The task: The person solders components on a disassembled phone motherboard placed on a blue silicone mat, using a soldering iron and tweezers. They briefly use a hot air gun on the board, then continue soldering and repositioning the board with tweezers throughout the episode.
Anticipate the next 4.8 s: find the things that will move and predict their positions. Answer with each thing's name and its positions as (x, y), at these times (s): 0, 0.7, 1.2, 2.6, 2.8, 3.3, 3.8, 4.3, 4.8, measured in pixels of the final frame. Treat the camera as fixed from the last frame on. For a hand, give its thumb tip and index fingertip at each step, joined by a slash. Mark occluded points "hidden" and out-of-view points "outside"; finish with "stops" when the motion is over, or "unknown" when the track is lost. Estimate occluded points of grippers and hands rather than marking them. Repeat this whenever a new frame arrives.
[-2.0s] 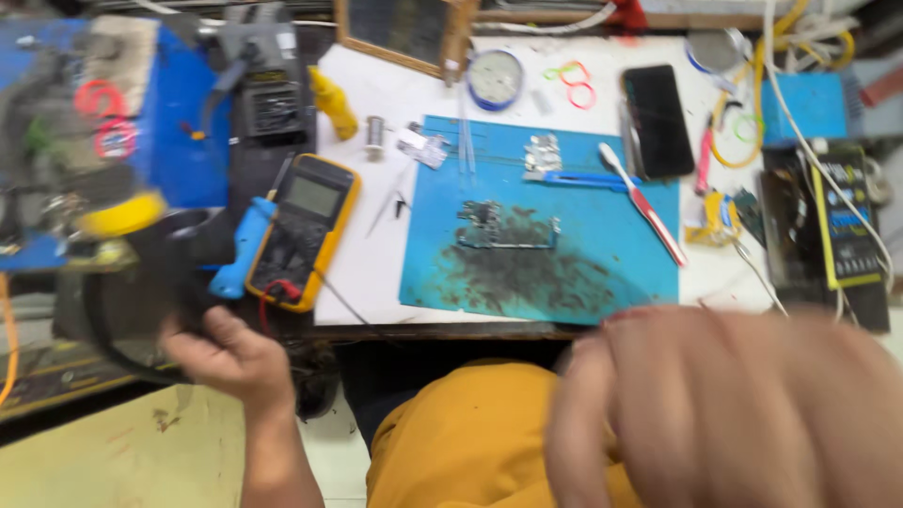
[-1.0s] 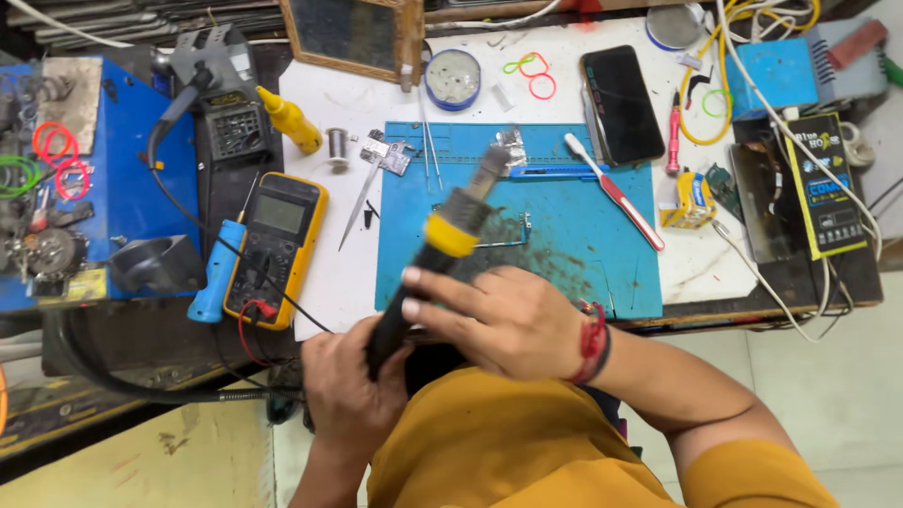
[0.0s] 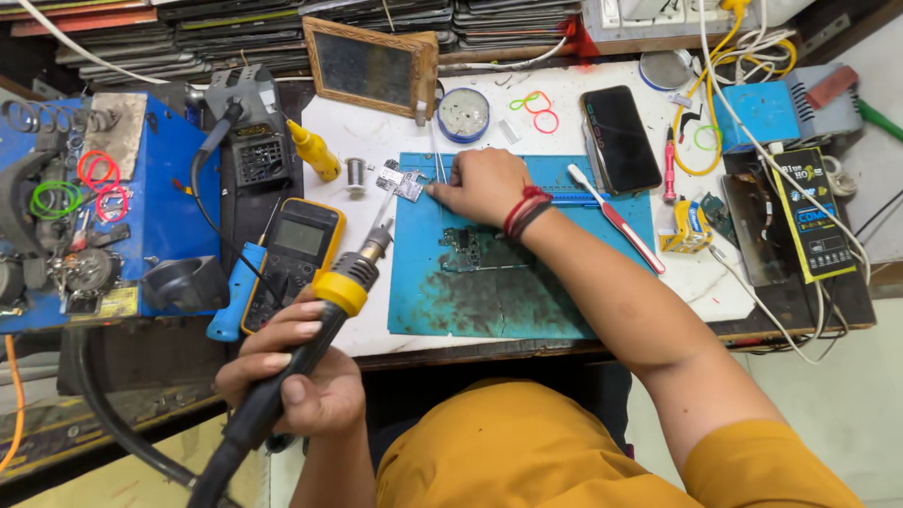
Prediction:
black hot air gun with yellow collar: (336, 296) (443, 204) (417, 193) hidden (422, 197) (422, 201) (423, 203) (430, 206) (437, 207)
metal tweezers: (437, 159) (526, 185) (540, 217) (524, 234) (523, 234) (540, 222) (539, 212) (538, 226) (539, 227)
left hand: (290, 377)/(265, 355) (432, 120)/(424, 139) (380, 123)/(381, 144) unknown
right hand: (432, 190)/(463, 187) (527, 205)/(511, 190) (507, 243)/(505, 230) (493, 250)/(494, 239) (492, 251)/(492, 240) (503, 240)/(505, 224) (513, 231)/(510, 214) (514, 248)/(512, 236) (517, 249)/(513, 236)

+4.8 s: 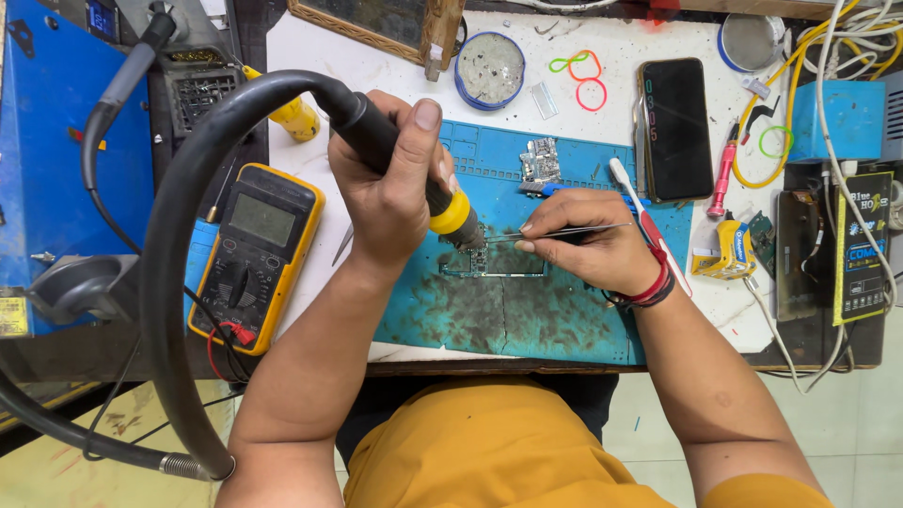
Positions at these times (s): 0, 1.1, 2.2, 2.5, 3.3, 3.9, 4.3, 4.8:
black hot air gun with yellow collar: (449, 210) (442, 204) (445, 206) (447, 206) (444, 207) (428, 201) (412, 202) (385, 201)
metal tweezers: (564, 233) (554, 242) (558, 244) (555, 244) (550, 246) (579, 220) (611, 134) (589, 70)
right hand: (530, 250)/(529, 237) (532, 255)/(529, 243) (533, 256)/(528, 244) (532, 257)/(528, 245) (529, 258)/(524, 246) (542, 224)/(548, 211) (560, 129)/(572, 122) (539, 65)/(551, 52)

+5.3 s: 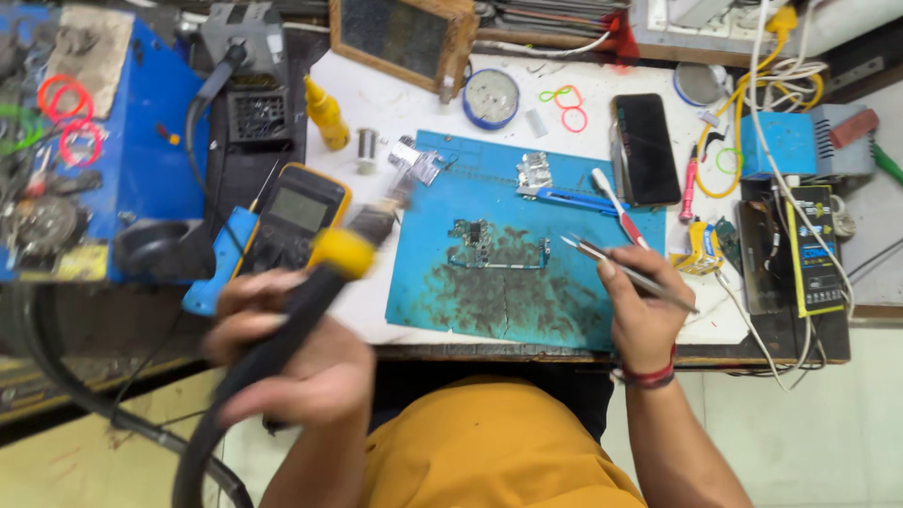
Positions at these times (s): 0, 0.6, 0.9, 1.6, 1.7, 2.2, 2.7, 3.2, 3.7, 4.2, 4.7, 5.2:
black hot air gun with yellow collar: (336, 260) (155, 239) (167, 250) stops
metal tweezers: (628, 274) (593, 295) (586, 301) (373, 385) (371, 440) (294, 498) (439, 409) (308, 445) (322, 501) (408, 308) (395, 286) (426, 174)
grey and black soldering iron: (219, 79) (219, 79) (219, 79) (219, 79) (219, 79) (264, 169) (519, 257) (277, 380) (648, 211) (574, 257) (528, 284) (558, 272)
left hand: (224, 406)/(262, 314) (137, 341)/(204, 308) (354, 329)/(359, 312) (405, 364)/(390, 346) (402, 390)/(384, 377) (350, 459)/(341, 435) (447, 427)/(444, 411) (317, 459)/(314, 450) (326, 503)/(327, 489) (444, 310)/(439, 289) (433, 283)/(423, 265) (454, 173)/(447, 159)
right hand: (604, 262)/(615, 251) (568, 290)/(579, 278) (557, 293)/(580, 284) (396, 268)/(370, 220) (310, 209)/(273, 129) (307, 230)/(300, 211) (489, 323)/(494, 313) (340, 411)/(282, 416) (604, 319)/(599, 310) (546, 276)/(565, 239) (501, 326)/(513, 294) (534, 312)/(542, 286)

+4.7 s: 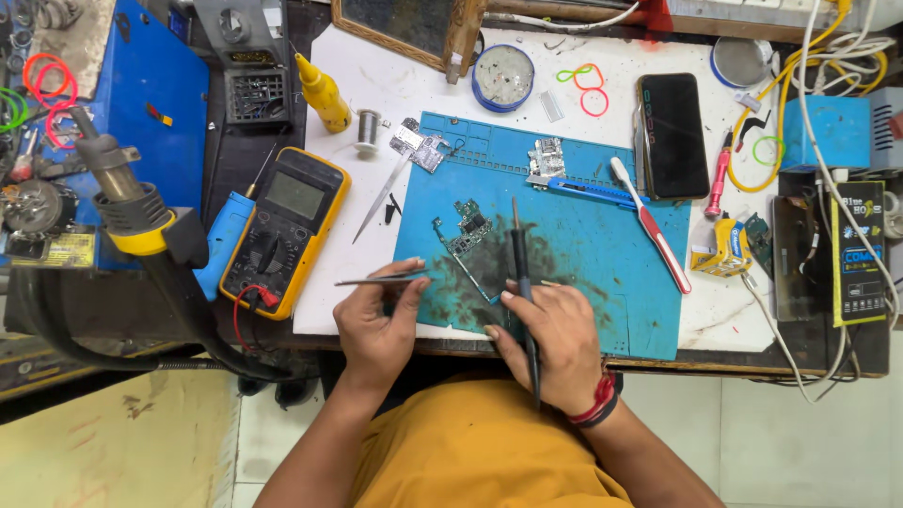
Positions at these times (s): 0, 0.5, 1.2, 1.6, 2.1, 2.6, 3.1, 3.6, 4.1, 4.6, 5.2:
metal tweezers: (384, 279) (420, 162) (446, 76) (443, 77) (446, 78) (429, 82) (411, 240) (418, 251) stops
grey and black soldering iron: (523, 282) (555, 270) (549, 271) (551, 271) (546, 272) (549, 271) (556, 293) (553, 270) stops
left hand: (424, 278)/(415, 259) (449, 161)/(442, 147) (477, 77)/(466, 70) (477, 76)/(470, 73) (478, 78)/(469, 72) (469, 80)/(460, 78) (449, 232)/(444, 228) (455, 244)/(452, 241) stops
right hand: (494, 326)/(506, 293) (527, 313)/(537, 287) (521, 312)/(535, 289) (521, 311)/(535, 288) (517, 310)/(532, 288) (532, 314)/(536, 287) (548, 308)/(563, 289) (533, 257)/(551, 240) (533, 258)/(534, 257) (523, 254)/(525, 254) (521, 256)/(524, 254)

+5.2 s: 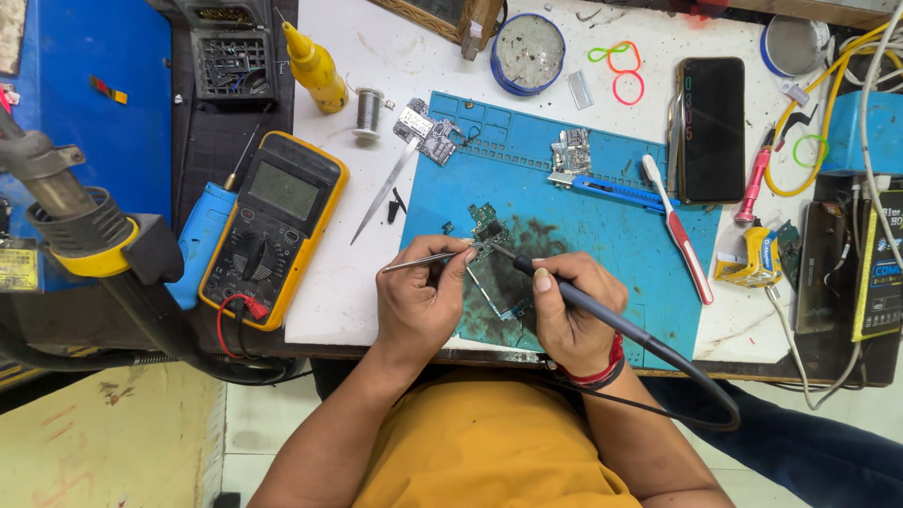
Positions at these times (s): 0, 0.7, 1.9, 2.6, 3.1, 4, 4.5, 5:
metal tweezers: (426, 260) (426, 258) (428, 260) (409, 255) (384, 254) (410, 253) (423, 255) (423, 255)
grey and black soldering iron: (573, 294) (571, 296) (572, 298) (554, 278) (516, 272) (580, 307) (564, 314) (561, 313)
L-shaped phone motherboard: (484, 244) (484, 244) (484, 244) (484, 244) (483, 251) (491, 271) stops
left hand: (469, 251)/(465, 246) (469, 250)/(463, 245) (470, 251)/(464, 246) (460, 248)/(452, 242) (422, 246)/(405, 233) (457, 248)/(447, 243) (467, 252)/(456, 252) (468, 252)/(458, 252)
right hand: (540, 268)/(542, 265) (539, 270)/(542, 269) (540, 270)/(542, 269) (529, 262)/(534, 239) (484, 282)/(501, 229) (543, 273)/(561, 251) (531, 284)/(537, 286) (528, 284)/(534, 285)

